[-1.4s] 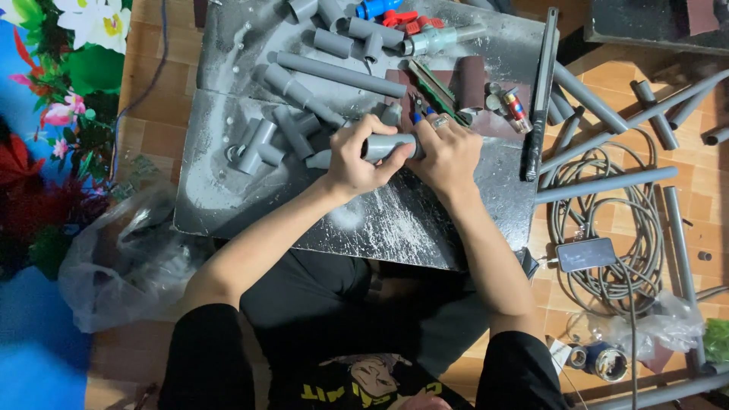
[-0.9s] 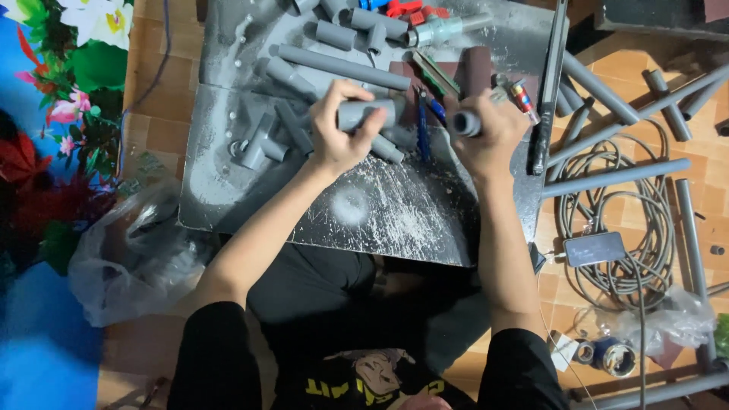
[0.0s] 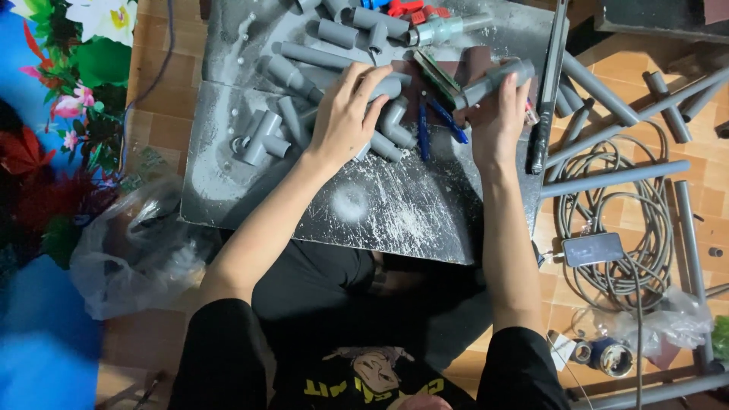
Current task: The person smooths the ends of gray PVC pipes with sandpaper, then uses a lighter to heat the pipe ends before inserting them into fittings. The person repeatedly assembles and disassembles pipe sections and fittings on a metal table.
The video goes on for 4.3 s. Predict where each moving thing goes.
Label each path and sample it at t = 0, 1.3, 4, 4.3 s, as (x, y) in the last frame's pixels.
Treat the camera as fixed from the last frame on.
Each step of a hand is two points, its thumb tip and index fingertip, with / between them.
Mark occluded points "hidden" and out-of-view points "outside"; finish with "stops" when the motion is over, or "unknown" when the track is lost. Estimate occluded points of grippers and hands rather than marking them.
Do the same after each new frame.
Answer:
small gray PVC tee fitting: (382, 91) (363, 106) stops
short gray pipe with coupling: (492, 83) (466, 93) (389, 175) (382, 177)
large gray PVC tee fitting: (321, 5) (321, 5) (136, 17) (137, 25)
left hand: (384, 95)/(390, 72) (383, 96)/(375, 72) (275, 11)/outside (260, 20)/(256, 8)
right hand: (513, 78)/(503, 64) (456, 98)/(478, 85) (361, 219)/(384, 192) (352, 225)/(371, 191)

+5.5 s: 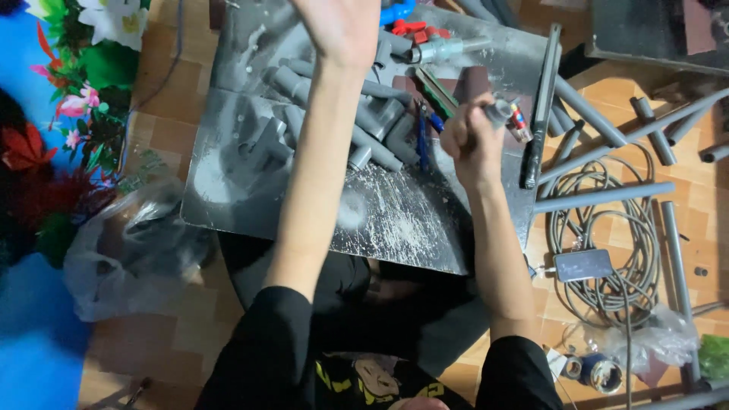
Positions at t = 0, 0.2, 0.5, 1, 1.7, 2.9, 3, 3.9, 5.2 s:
short gray pipe with coupling: (491, 113) (485, 114) (481, 104) (441, 120) (438, 121) (438, 121) (439, 122) (439, 114) (439, 147)
large gray PVC tee fitting: hidden hidden (404, 71) (384, 91) (391, 91) (394, 92) (396, 93) (385, 90) (402, 139)
right hand: (480, 110)/(479, 107) (495, 113)/(484, 92) (498, 111)/(496, 83) (427, 134)/(443, 112) (425, 133)/(441, 115) (434, 129)/(434, 98) (432, 127)/(434, 97) (426, 124)/(443, 95) (430, 155)/(435, 152)

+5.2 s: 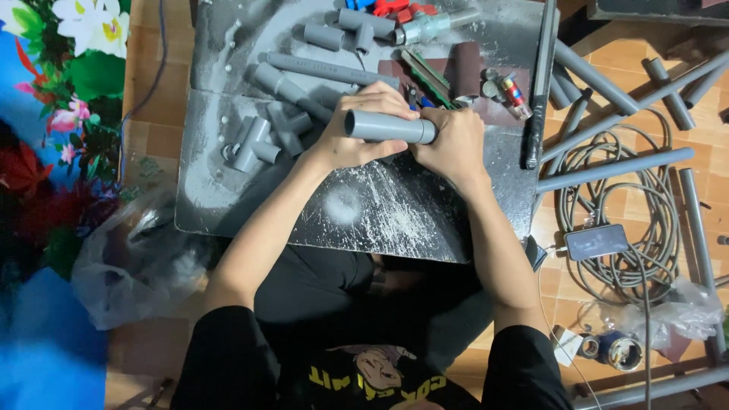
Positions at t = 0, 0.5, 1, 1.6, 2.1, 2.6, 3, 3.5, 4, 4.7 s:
short gray pipe with coupling: (428, 131) (410, 114) (357, 67) (367, 73) (356, 73) (339, 67) (339, 69) (294, 62) (381, 101) (452, 84)
large gray PVC tee fitting: (384, 126) (360, 71) (280, 39) (295, 36) (282, 44) (264, 42) (258, 45) (213, 64) (332, 52) (466, 21)
gray PVC elbow fitting: hidden hidden (388, 129) (435, 112) (437, 97) (402, 125) (392, 127) hidden hidden (403, 128)
left hand: (411, 145)/(416, 121) (399, 127)/(399, 85) (351, 70)/(329, 28) (365, 83)/(348, 30) (365, 82)/(334, 31) (351, 71)/(320, 34) (341, 67)/(316, 33) (298, 57)/(266, 40) (403, 127)/(388, 80) (387, 87)/(378, 70)
right hand: (420, 140)/(425, 136) (412, 136)/(413, 92) (396, 150)/(403, 131) (461, 110)/(452, 84) (418, 109)/(452, 50) (401, 124)/(398, 97) (371, 166)/(376, 143) (382, 167)/(378, 150) (392, 127)/(402, 95) (431, 105)/(441, 80)

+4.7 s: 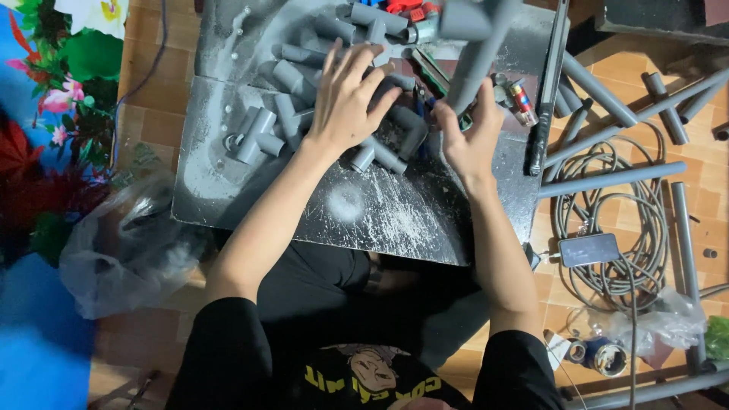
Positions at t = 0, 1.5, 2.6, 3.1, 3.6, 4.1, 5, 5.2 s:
short gray pipe with coupling: (465, 87) (474, 87) (472, 93) (475, 104) (478, 105) (474, 104) stops
large gray PVC tee fitting: (483, 25) (502, 29) (557, 84) (548, 126) (548, 126) (543, 122) stops
gray PVC tee with narrow branch: (378, 22) (380, 50) (384, 48) (386, 63) (403, 82) (403, 85) stops
left hand: (398, 87)/(390, 69) (375, 74)/(388, 55) (382, 79)/(385, 32) (394, 93)/(368, 26) (400, 110)/(387, 41) (409, 105)/(396, 49) (409, 107)/(399, 60) (406, 108)/(400, 71)
right hand: (443, 107)/(455, 83) (451, 102)/(465, 71) (445, 106)/(464, 81) (459, 115)/(479, 92) (448, 121)/(477, 94) (441, 116)/(462, 82) (442, 112)/(459, 83) (439, 115)/(456, 84)

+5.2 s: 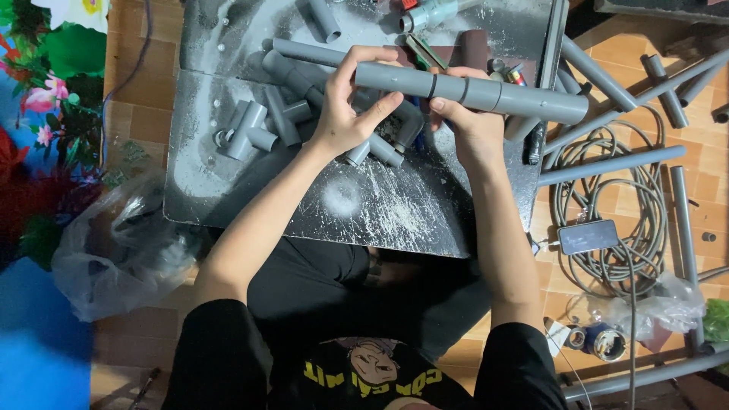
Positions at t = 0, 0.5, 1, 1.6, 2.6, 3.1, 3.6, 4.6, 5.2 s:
short gray pipe with coupling: (467, 91) (458, 84) (437, 87) (425, 97) (387, 123) (381, 118) (427, 49) (517, 21) (432, 75)
large gray PVC tee fitting: (542, 106) (541, 79) (523, 64) (495, 103) (453, 136) (446, 134) (485, 95) (534, 93) (499, 93)
gray PVC tee with narrow branch: (394, 80) (386, 94) (383, 105) (378, 94) (338, 113) (332, 110) (374, 13) hidden (378, 60)
left hand: (401, 98)/(394, 59) (403, 103)/(393, 84) (409, 108)/(416, 74) (399, 99)/(406, 75) (381, 110)/(359, 104) (359, 92)/(348, 102) (372, 58)/(350, 14) (354, 50)/(351, 59) (384, 74)/(389, 37)
right hand: (436, 105)/(453, 72) (428, 100)/(461, 57) (453, 84)/(437, 66) (459, 118)/(458, 84) (414, 155)/(400, 109) (405, 151)/(422, 149) (443, 103)/(439, 94) (497, 83)/(493, 109) (469, 111)/(485, 126)

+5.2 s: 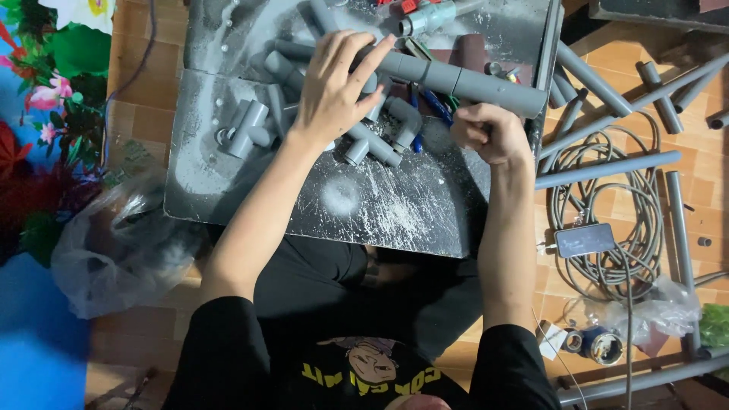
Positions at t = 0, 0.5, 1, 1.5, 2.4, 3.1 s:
short gray pipe with coupling: (433, 75) (465, 54) (482, 22) (467, 27) (453, 57) (433, 79)
large gray PVC tee fitting: (499, 93) (528, 94) (525, 78) (471, 93) (522, 87) (504, 96)
gray PVC tee with narrow branch: (379, 60) (352, 36) (362, 40) (364, 28) stops
long narrow gray PVC pipe: (342, 60) (342, 60) (342, 60) (342, 63) (319, 47) (310, 50)
left hand: (385, 75)/(391, 38) (342, 48)/(362, 8) (380, 60)/(363, 39) (351, 74)/(354, 59) (334, 50)/(350, 40) (393, 85)/(363, 41)
right hand: (469, 111)/(485, 126) (487, 102)/(493, 115) (492, 78)/(489, 77) (452, 81)/(468, 97) (493, 92)/(502, 110) (478, 106)/(490, 119)

